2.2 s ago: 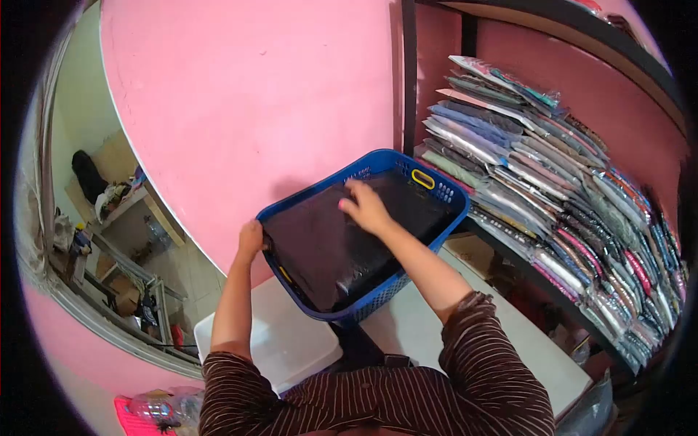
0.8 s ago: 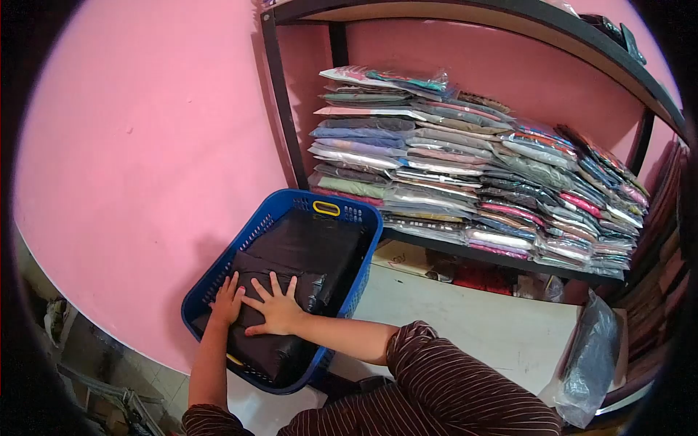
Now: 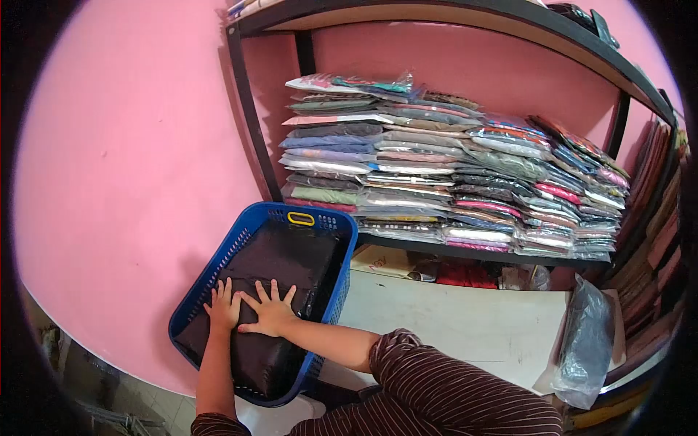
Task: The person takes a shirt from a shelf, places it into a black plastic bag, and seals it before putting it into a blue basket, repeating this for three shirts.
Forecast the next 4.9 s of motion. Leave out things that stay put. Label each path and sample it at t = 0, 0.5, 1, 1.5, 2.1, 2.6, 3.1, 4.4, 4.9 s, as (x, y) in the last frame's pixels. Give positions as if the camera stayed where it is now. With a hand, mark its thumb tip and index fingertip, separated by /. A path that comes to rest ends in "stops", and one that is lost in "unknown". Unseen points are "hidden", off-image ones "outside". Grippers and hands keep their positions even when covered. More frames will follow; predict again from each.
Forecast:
orange shirt in clear wrapper: (571, 137) (571, 137) (571, 137) (571, 136) (547, 293) (510, 352) (513, 353) (533, 358) (534, 359)
left hand: (239, 294)/(227, 279) (233, 323)/(210, 313) (385, 329)/(363, 308) (446, 369)/(428, 354) (439, 371)/(422, 354) (485, 390)/(481, 370) (490, 394)/(489, 373) (515, 406)/(512, 384) (516, 406)/(513, 383)
right hand: (242, 331)/(243, 293) (324, 300)/(328, 271) (519, 226)/(525, 211) (584, 150)/(580, 145) (546, 335)/(544, 329) (516, 389)/(520, 375) (577, 381)/(584, 374) (583, 357)/(583, 355) (586, 357)/(587, 359)

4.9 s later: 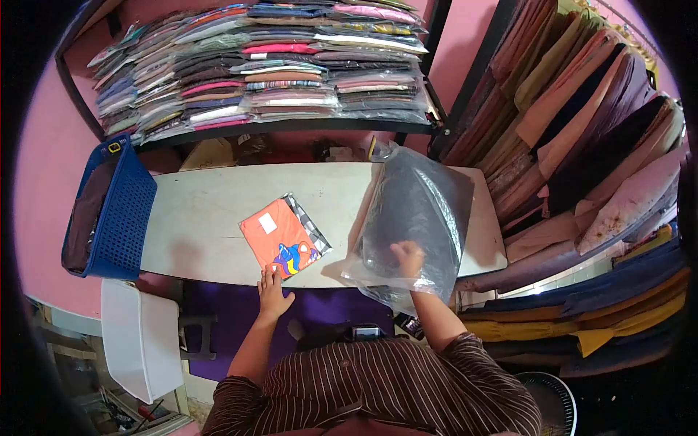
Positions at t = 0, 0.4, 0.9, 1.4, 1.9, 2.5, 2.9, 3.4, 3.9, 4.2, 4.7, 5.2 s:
orange shirt in clear wrapper: (284, 237) (284, 237) (284, 237) (284, 237) (284, 237) (284, 237) (262, 229) (278, 235) (269, 221) (267, 217) (269, 213) (224, 207)
black plastic mailer bag: hidden hidden (373, 299) (340, 276) (254, 237) (178, 224) (193, 231) (183, 222) (183, 222) (183, 222) (185, 218) (194, 218)
right hand: (392, 247)/(398, 250) (397, 254)/(400, 251) (381, 306)/(382, 301) (366, 207)/(364, 202) (231, 185)/(221, 162) (213, 214)/(203, 201) (271, 212)/(278, 196) (298, 242)/(317, 227) (276, 231)/(281, 206) (289, 242)/(282, 217) (293, 229)/(286, 214) (252, 221)/(239, 207)

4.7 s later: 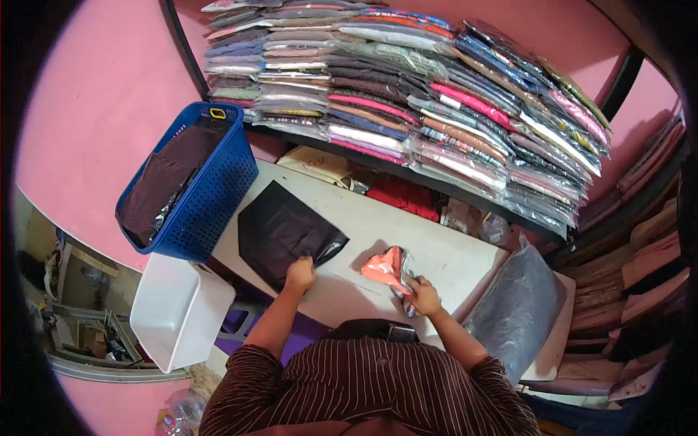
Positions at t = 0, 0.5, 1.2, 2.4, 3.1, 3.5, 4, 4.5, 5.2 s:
orange shirt in clear wrapper: (393, 274) (358, 266) (351, 277) hidden hidden hidden hidden hidden hidden
black plastic mailer bag: (288, 233) (304, 246) (317, 239) (353, 263) (337, 235) (337, 268) (339, 270) (338, 266) (337, 261)
left hand: (312, 266)/(310, 265) (320, 250)/(321, 253) (342, 262)/(345, 260) (345, 251)/(329, 228) (296, 265)/(296, 247) (302, 325)/(313, 313) (299, 330)/(311, 318) (303, 320)/(307, 311) (300, 286)/(294, 284)
right hand: (407, 295)/(406, 277) (378, 284)/(369, 264) (333, 264)/(332, 254) (385, 293)/(385, 294) (383, 271)/(388, 261) (397, 314)/(389, 308) (403, 319)/(401, 316) (391, 304)/(392, 301) (388, 269)/(393, 270)

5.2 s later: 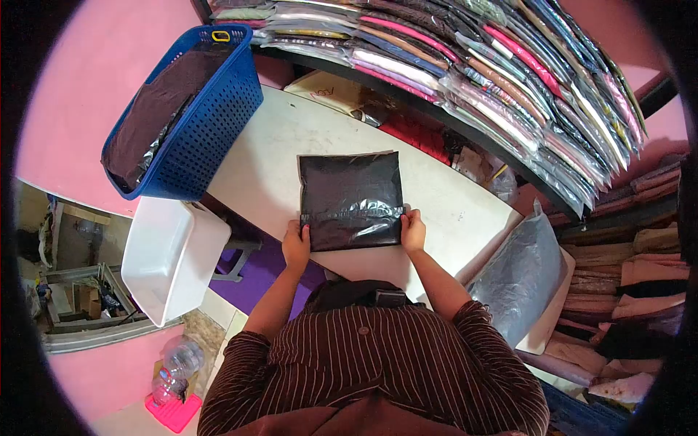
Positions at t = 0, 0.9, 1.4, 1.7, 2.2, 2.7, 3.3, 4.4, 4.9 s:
black plastic mailer bag: (350, 201) (352, 200) (352, 193) (351, 186) (239, 83) (192, 64) (189, 75) hidden (203, 78)
left hand: (306, 227)/(299, 224) (327, 251)/(321, 220) (324, 249)/(319, 216) (314, 238)/(314, 211) (135, 104)/(147, 123) (128, 78)/(137, 82) (143, 88)/(143, 94) unknown
right hand: (403, 214)/(408, 215) (399, 249)/(398, 218) (402, 237)/(397, 228) (405, 199)/(398, 195) outside (186, 8)/outside (150, 89)/(162, 68) unknown

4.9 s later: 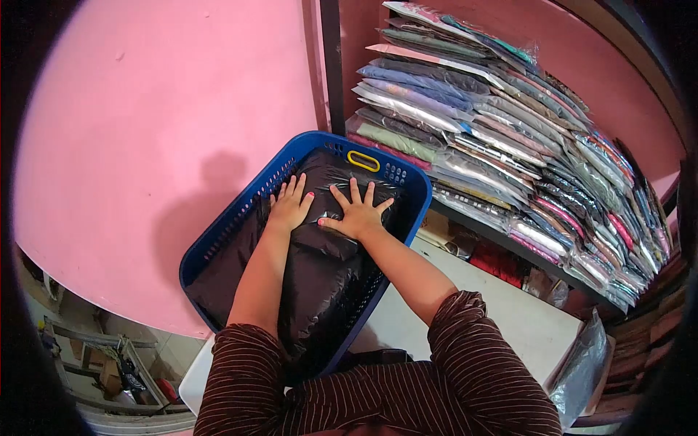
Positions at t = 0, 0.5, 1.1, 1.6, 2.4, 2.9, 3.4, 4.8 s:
black plastic mailer bag: (333, 207) (328, 206) (318, 208) (319, 214) (325, 213) (341, 207) stops
blue shirt in clear wrapper: (609, 145) (609, 145) (609, 145) (609, 145) (609, 145) (609, 145) (609, 145) (526, 320)
right hand: (319, 225)/(335, 189) (324, 211)/(344, 181) (374, 194)/(391, 182) (367, 174)/(385, 162) (318, 216)/(332, 177) (313, 246)/(310, 207) (504, 171)/(511, 153) (521, 356)/(519, 348)

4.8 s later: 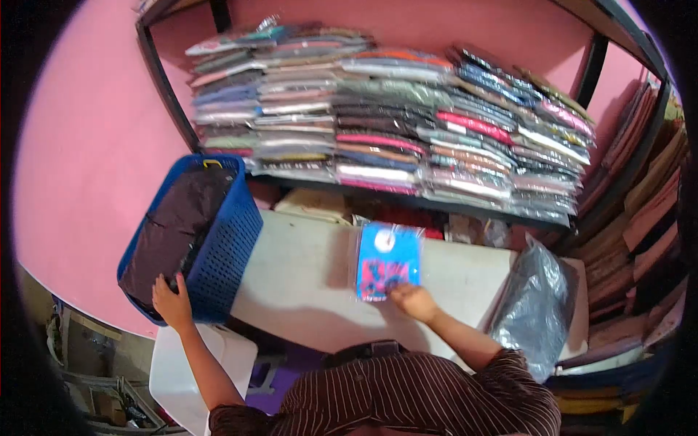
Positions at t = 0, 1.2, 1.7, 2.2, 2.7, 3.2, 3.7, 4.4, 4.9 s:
blue shirt in clear wrapper: (387, 261) (386, 317) (397, 322) (432, 344) stops
black plastic mailer bag: hidden hidden hidden hidden (518, 335) (503, 383) (539, 378) (511, 385) (492, 389)
left hand: (177, 277)/(158, 276) (325, 333)/(312, 312) (406, 364)/(405, 340) (417, 380)/(408, 359) (416, 382)/(405, 364) (469, 381)/(471, 364) (504, 386)/(504, 377) (478, 399)/(472, 386) (442, 393)/(440, 389)
right hand: (397, 302)/(392, 293) (409, 371)/(413, 358) (501, 374)/(508, 362) (509, 344)/(511, 342) (522, 344)/(527, 341) (507, 395)/(509, 388) (557, 364)/(554, 365) (552, 366)/(552, 363) (541, 366)/(544, 360)

